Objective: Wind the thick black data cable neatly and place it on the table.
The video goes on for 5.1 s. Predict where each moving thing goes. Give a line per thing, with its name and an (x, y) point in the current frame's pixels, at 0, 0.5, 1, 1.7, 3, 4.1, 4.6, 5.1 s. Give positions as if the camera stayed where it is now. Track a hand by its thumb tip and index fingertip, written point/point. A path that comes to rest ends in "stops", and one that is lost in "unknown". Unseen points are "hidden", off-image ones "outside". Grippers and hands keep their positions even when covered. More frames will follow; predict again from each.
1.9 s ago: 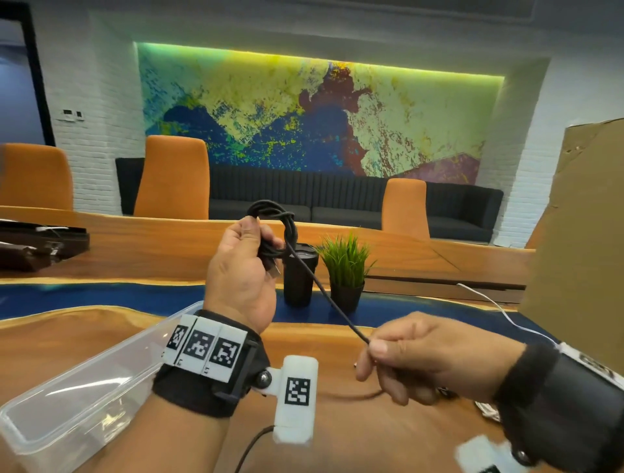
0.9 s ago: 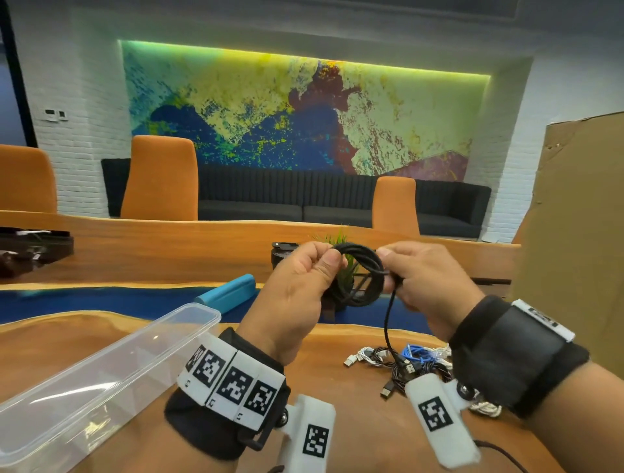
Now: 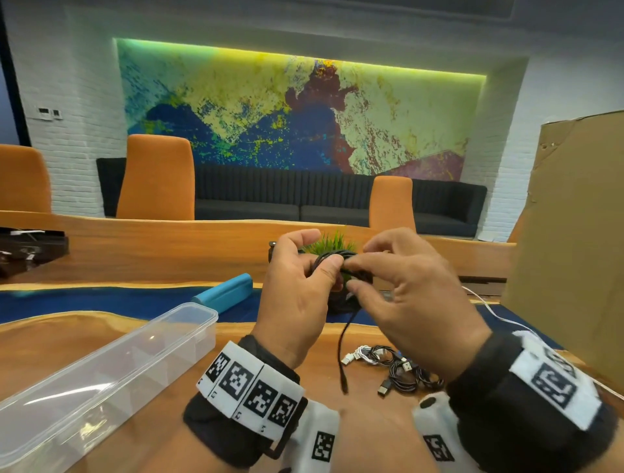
thick black cable: (339, 278) (346, 295) (321, 286) (351, 294) (341, 299) (374, 299) (361, 285) (325, 269)
left hand: (333, 254)/(322, 232) (342, 280)/(352, 268) (313, 261)/(328, 259) (345, 266)/(360, 261) (334, 293)/(351, 260) (363, 281)/(361, 273) (344, 269)/(340, 270) (315, 257)/(313, 264)
right hand: (355, 276)/(349, 270) (374, 251)/(367, 259) (385, 281)/(374, 290) (394, 271)/(381, 279) (407, 230)/(389, 236) (379, 281)/(365, 280) (367, 261)/(355, 295) (388, 249)/(401, 273)

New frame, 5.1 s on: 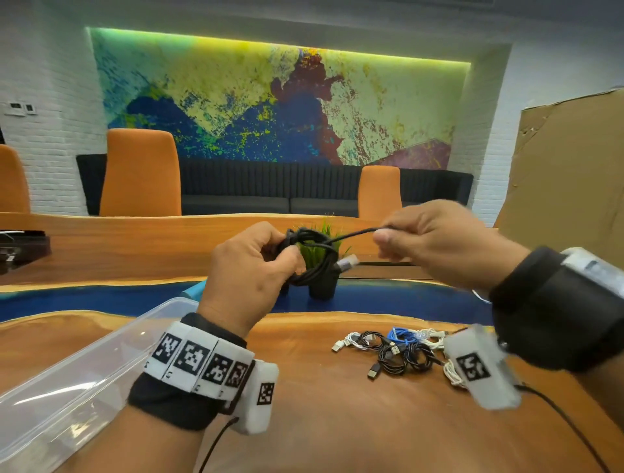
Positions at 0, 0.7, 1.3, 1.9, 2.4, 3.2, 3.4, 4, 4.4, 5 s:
thick black cable: (310, 257) (356, 297) (361, 292) (357, 284) (355, 280) (343, 277) (346, 280) (373, 296) (381, 312) (440, 375)
clear plastic storage box: (88, 385) (88, 385) (88, 385) (88, 385) (88, 385) (88, 385) (88, 385) (88, 385) (88, 385) (97, 396)
left hand: (300, 245)/(298, 253) (352, 275)/(358, 267) (355, 271)/(367, 252) (348, 261)/(357, 243) (344, 255)/(354, 233) (332, 251)/(349, 250) (340, 251)/(350, 253) (365, 260)/(372, 273) (371, 270)/(382, 287) (334, 361)/(319, 353)
right hand: (371, 235)/(384, 258) (365, 259)/(354, 262) (360, 284)/(354, 284) (368, 250)/(354, 279) (347, 256)/(333, 279) (362, 280)/(352, 247) (354, 280)/(343, 245) (388, 243)/(370, 249) (387, 283)/(378, 270) (441, 358)/(439, 357)

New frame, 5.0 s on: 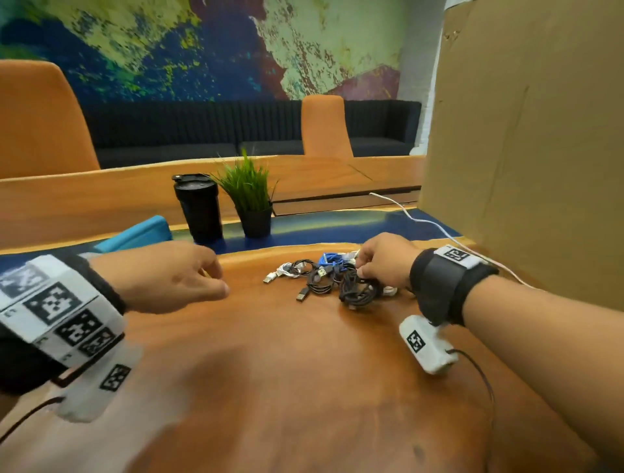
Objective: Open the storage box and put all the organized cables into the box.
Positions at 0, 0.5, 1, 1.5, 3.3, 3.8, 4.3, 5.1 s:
thick black cable: (359, 288) (351, 297) (351, 297) (351, 297) (351, 297) (351, 297) (341, 297) (240, 262)
clear plastic storage box: outside outside (126, 374) (206, 374) (125, 362) (139, 355) (149, 350) (135, 341)
left hand: (237, 287)/(227, 283) outside (86, 357)/(162, 308) (146, 359)/(162, 337) (17, 305)/(45, 306) unknown
right hand: (358, 272)/(357, 271) (283, 284)/(287, 278) (260, 325)/(250, 300) (297, 338)/(287, 301) (243, 295)/(233, 304) (360, 248)/(353, 251) (344, 309)/(344, 299) (235, 248)/(249, 255)

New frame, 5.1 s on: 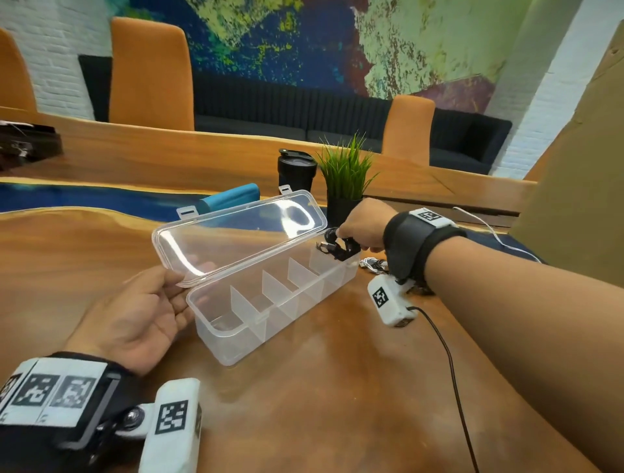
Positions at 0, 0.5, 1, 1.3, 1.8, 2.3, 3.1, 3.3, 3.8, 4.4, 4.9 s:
clear plastic storage box: (273, 295) (266, 292) (261, 287) stops
black USB cable coil: hidden hidden hidden hidden (403, 268) (369, 229) (312, 278) stops
thin black cable coil: (389, 267) (389, 267) (389, 267) (389, 267) (389, 267) (389, 267) (381, 266) (379, 266) (403, 241) (406, 254) (346, 239)
small thin white cable: (372, 265) (372, 265) (372, 265) (372, 265) (372, 265) (372, 265) (372, 265) (372, 265) (379, 240) (379, 273) (379, 273)
left hand: (185, 275)/(206, 261) (179, 256)/(198, 239) (180, 247)/(193, 242) (183, 248)/(200, 239) (186, 249)/(203, 239) (178, 251)/(199, 241) stops
right hand: (337, 231)/(349, 241) (388, 207)/(381, 212) (413, 288)/(400, 282) (412, 293)/(397, 282) (416, 260)/(412, 269) (383, 227)/(377, 230) (380, 277)/(387, 267) (380, 276)/(386, 269) (402, 233)/(404, 236) (409, 247)/(419, 250) (352, 232)/(351, 238)

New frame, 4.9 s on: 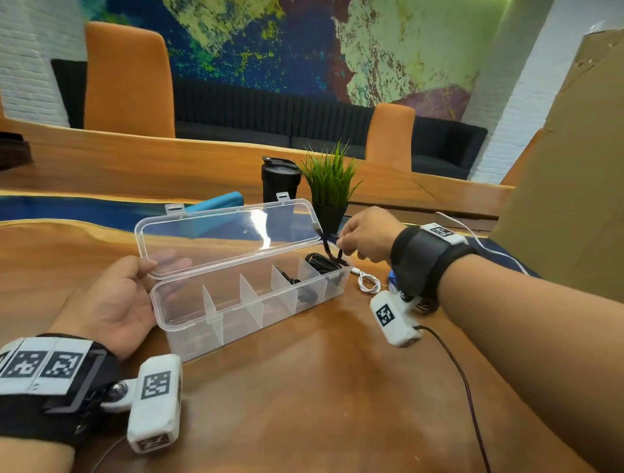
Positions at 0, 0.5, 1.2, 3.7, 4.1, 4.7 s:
clear plastic storage box: (251, 297) (250, 299) (248, 301) (231, 311) (240, 307) (253, 302)
thin black cable coil: (332, 248) (330, 261) stops
dark brown USB cable coil: hidden hidden (426, 302) hidden (295, 275) (295, 275)
white cable coil: (467, 310) (467, 310) (467, 310) (278, 301) stops
right hand: (338, 241)/(338, 247) (331, 248)/(339, 251) (438, 299)/(432, 295) (265, 269)/(269, 266) (422, 232)/(417, 238) (448, 289)/(453, 281)

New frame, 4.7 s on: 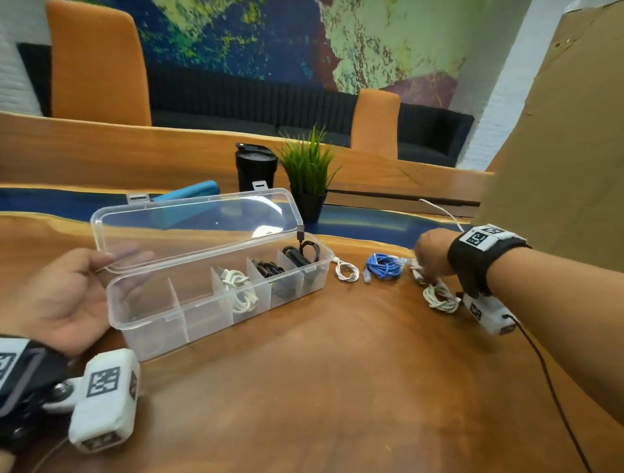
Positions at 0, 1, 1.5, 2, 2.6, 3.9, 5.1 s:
clear plastic storage box: (220, 295) (199, 302) (211, 293) (218, 288) (209, 295) (233, 286) (223, 290)
white USB cable coil: (418, 270) (237, 281) (237, 273) stops
off-white cable coil: (441, 297) (441, 297) (441, 297) (441, 297) hidden (356, 213) (223, 283)
small black cable bundle: hidden hidden hidden (475, 293) (200, 250) (197, 292) (197, 292)
right hand: (425, 276)/(431, 267) (224, 266)/(237, 254) (333, 223)/(340, 232) (479, 291)/(487, 290) (205, 234)/(193, 229) (356, 210)/(350, 205) (400, 235)/(410, 240)

